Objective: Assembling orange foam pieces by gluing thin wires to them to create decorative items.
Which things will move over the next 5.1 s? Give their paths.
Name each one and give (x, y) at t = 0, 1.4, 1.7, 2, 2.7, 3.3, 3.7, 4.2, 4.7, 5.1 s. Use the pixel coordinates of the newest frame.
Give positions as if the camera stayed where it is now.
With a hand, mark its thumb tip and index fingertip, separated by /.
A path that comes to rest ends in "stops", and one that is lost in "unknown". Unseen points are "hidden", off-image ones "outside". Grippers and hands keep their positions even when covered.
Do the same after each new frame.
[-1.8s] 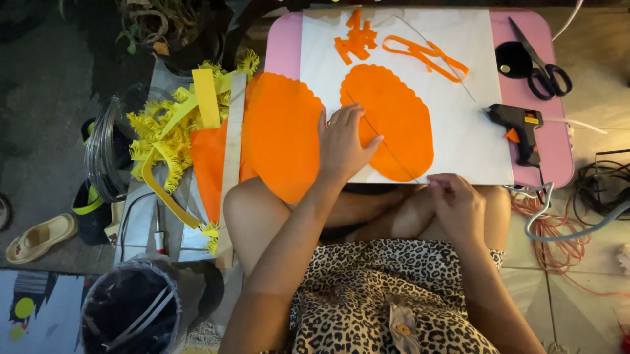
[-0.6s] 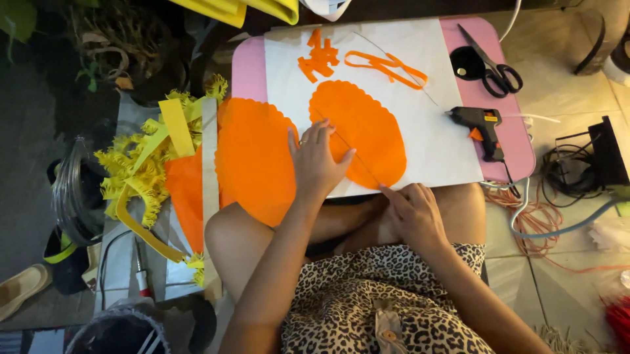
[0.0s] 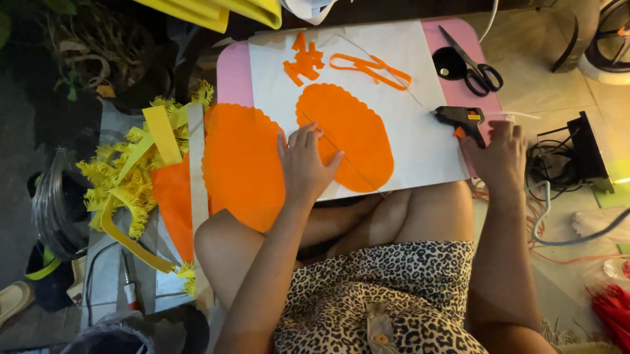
black hot glue gun: (464, 120) (518, 104) (521, 105) (535, 100) (538, 107) (543, 104) (540, 105) stops
left hand: (341, 152)/(321, 136) (339, 152)/(323, 136) (339, 152)/(323, 134) (357, 139)/(350, 122) (469, 150)/(455, 109) (475, 150)/(455, 108) (471, 171)/(452, 126) (468, 186)/(452, 142) (457, 150)/(438, 108) (453, 160)/(434, 118)
right hand: (472, 135)/(493, 121) (522, 137)/(488, 128) (519, 135)/(488, 127) (517, 124)/(501, 122) (519, 128)/(512, 122) (522, 125)/(515, 119) (521, 125)/(513, 120) stops

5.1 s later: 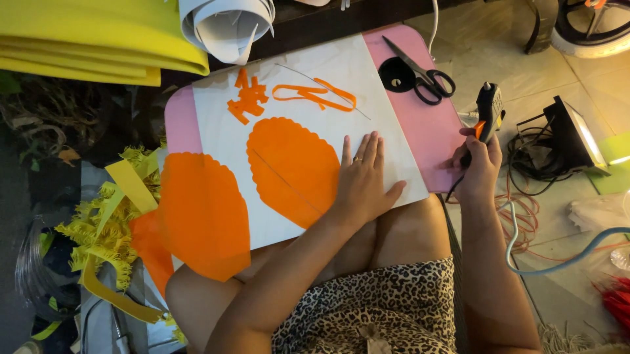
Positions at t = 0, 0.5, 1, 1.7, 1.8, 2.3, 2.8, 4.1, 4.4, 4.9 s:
left hand: (405, 184)/(380, 140) (390, 166)/(376, 139) (377, 148)/(375, 149) (378, 150)/(374, 142) (378, 150)/(374, 145) (378, 150)/(374, 148) (371, 144)/(376, 150) (369, 144)/(374, 153) stops

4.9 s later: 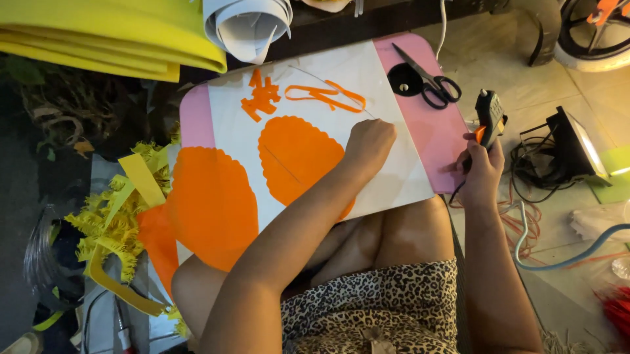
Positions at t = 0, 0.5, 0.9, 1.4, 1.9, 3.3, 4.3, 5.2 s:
left hand: (374, 143)/(379, 154) (377, 146)/(382, 156) (375, 143)/(379, 153) (371, 143)/(376, 153) (380, 138)/(378, 146) (398, 182)/(391, 151) (433, 186)/(400, 140) (431, 200)/(410, 151)

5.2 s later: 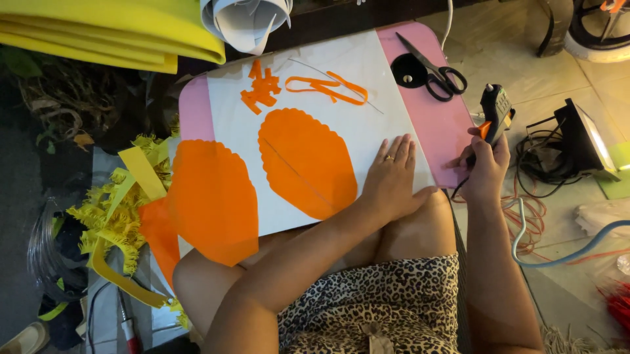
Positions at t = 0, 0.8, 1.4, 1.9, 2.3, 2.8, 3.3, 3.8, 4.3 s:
left hand: (434, 194)/(413, 144) (437, 170)/(414, 125) (407, 123)/(405, 126) (404, 115)/(405, 123) (409, 121)/(406, 124) stops

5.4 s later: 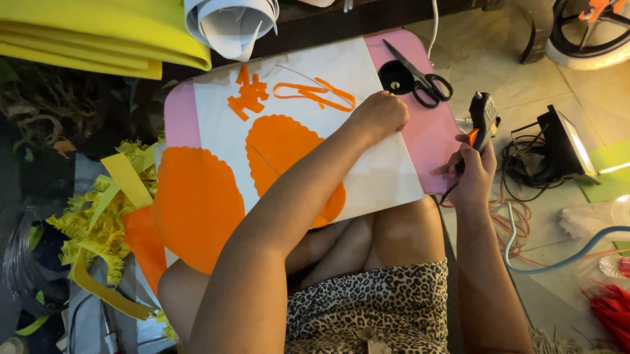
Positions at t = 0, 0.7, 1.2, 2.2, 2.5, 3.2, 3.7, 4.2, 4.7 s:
left hand: (396, 123)/(392, 133) (395, 125)/(394, 133) (395, 128)/(395, 133) (394, 125)/(392, 127) (395, 122)/(395, 123) (392, 122)/(394, 129) (397, 122)/(400, 130) (395, 119)/(400, 127) (396, 119)/(405, 123)

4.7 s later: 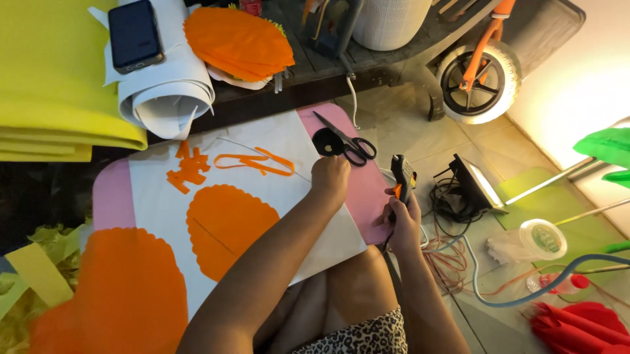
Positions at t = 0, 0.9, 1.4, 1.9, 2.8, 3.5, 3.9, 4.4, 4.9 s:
left hand: (332, 178)/(339, 181) (332, 177)/(339, 183) (327, 179)/(336, 184) (329, 181)/(338, 184) (333, 177)/(342, 181) (333, 175)/(339, 181) (325, 176)/(325, 179) (309, 182)/(302, 184) (281, 218)/(284, 223)

